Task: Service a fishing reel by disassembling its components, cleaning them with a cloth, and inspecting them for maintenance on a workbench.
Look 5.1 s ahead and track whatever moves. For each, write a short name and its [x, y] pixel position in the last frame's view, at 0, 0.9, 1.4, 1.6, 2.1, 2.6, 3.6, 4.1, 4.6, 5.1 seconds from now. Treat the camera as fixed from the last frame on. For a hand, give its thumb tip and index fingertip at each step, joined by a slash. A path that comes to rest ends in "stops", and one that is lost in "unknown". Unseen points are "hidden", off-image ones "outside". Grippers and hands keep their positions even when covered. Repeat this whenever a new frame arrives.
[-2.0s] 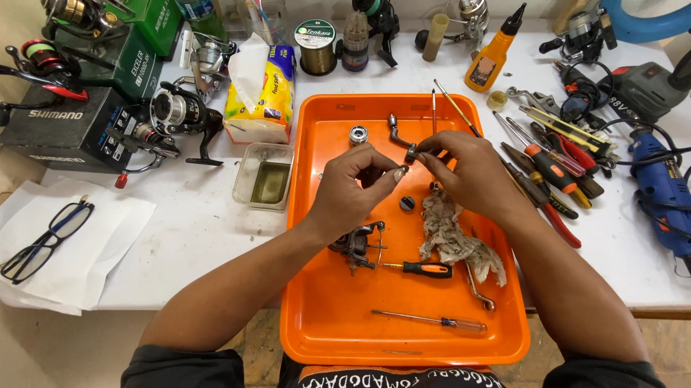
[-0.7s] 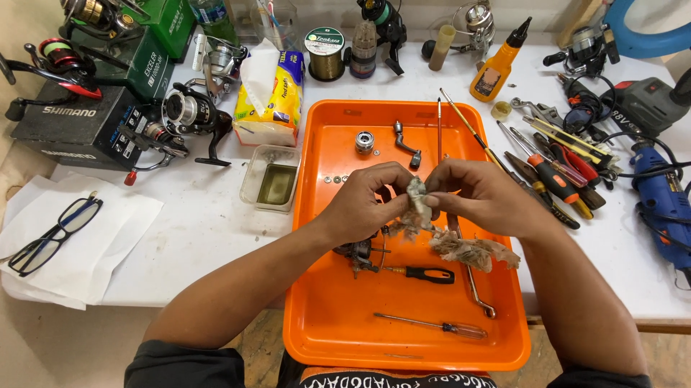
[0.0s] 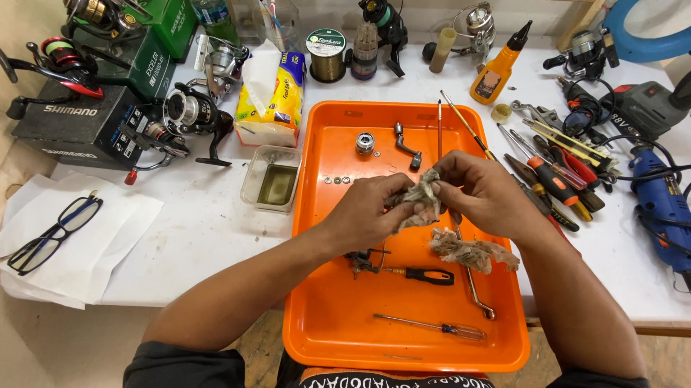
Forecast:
stained crumpled cloth: [419, 198] [418, 196] [413, 194] [412, 195] [416, 187] [439, 243] stops
dark sandpaper strip: hidden hidden hidden hidden hidden [415, 181] [430, 165] [430, 162] [429, 165] [441, 159]
small dark metal washer: [347, 180] [347, 180] [347, 180] [347, 180] [347, 180] [347, 180] [347, 180] [347, 180] [353, 182] [423, 178]
left hand: [419, 205]/[411, 198] [418, 192]/[418, 177] [414, 191]/[420, 176] [416, 186]/[415, 174] [417, 185]/[413, 179] [405, 169]/[400, 157] [389, 182]/[392, 165] [336, 179]/[338, 171] [350, 182]/[348, 176] [414, 181]/[414, 159]
right hand: [436, 188]/[432, 184] [429, 183]/[416, 190] [430, 181]/[415, 194] [430, 180]/[413, 193] [427, 177]/[411, 189] [426, 187]/[433, 177] [446, 175]/[447, 172] [445, 172]/[446, 169] [442, 174]/[443, 170] [450, 174]/[449, 165]

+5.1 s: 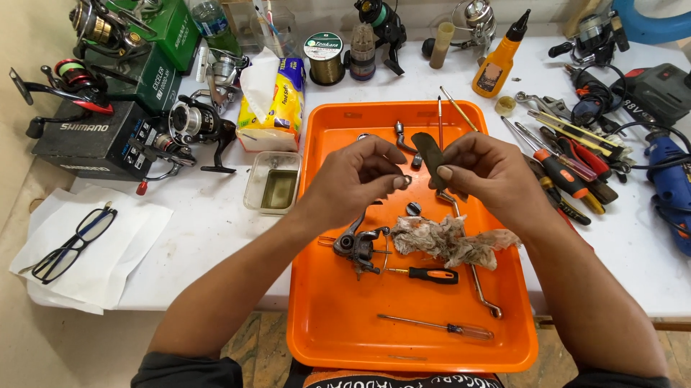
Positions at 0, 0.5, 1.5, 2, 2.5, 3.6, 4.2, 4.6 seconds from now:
dark sandpaper strip: [431, 158] [409, 179] [412, 185] stops
left hand: [403, 182]/[402, 160] [402, 195]/[391, 158] [399, 194]/[392, 155] [398, 196]/[395, 156] [396, 197]/[392, 154] [402, 197]/[407, 200] [403, 199]/[408, 202] [409, 199]/[414, 203]
right hand: [440, 173]/[439, 164] [420, 191]/[417, 188] [407, 187]/[409, 198] [406, 187]/[404, 208] [407, 193]/[404, 210] [408, 190]/[404, 200] stops

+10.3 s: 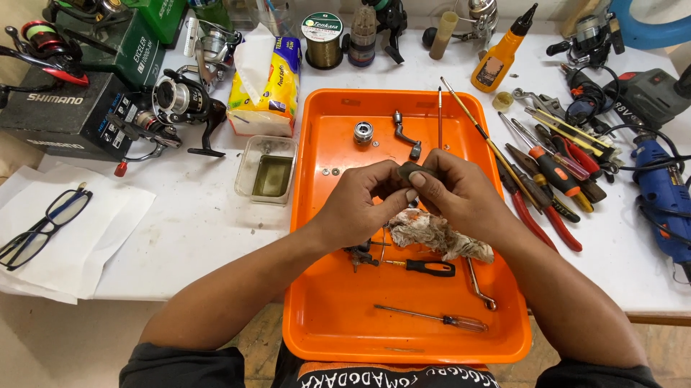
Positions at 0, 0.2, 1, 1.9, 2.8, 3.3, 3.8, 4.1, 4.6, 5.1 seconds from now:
dark sandpaper strip: [413, 171] [419, 174] [405, 181] [405, 174] [402, 171] [395, 169] [396, 166] [420, 146] [417, 165] [403, 162]
right hand: [419, 175]/[424, 193] [417, 175]/[417, 192] [409, 184]/[420, 193] [417, 182]/[425, 193] [415, 178]/[419, 194] [413, 178]/[420, 199] [414, 178]/[419, 192] [435, 160]/[436, 170] [418, 175]/[417, 183] [415, 176]/[416, 184]

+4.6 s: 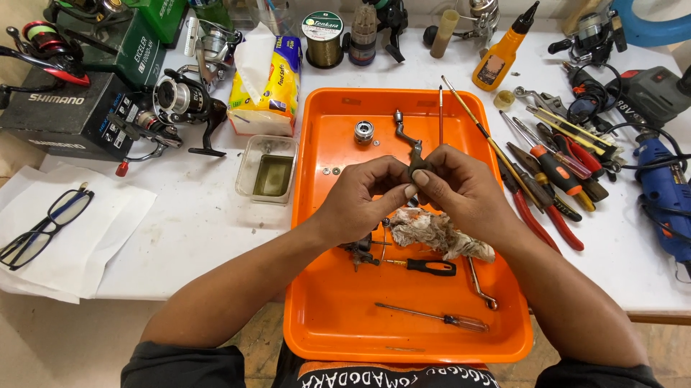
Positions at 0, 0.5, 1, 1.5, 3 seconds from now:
dark sandpaper strip: [418, 165] [404, 162] [406, 166] stops

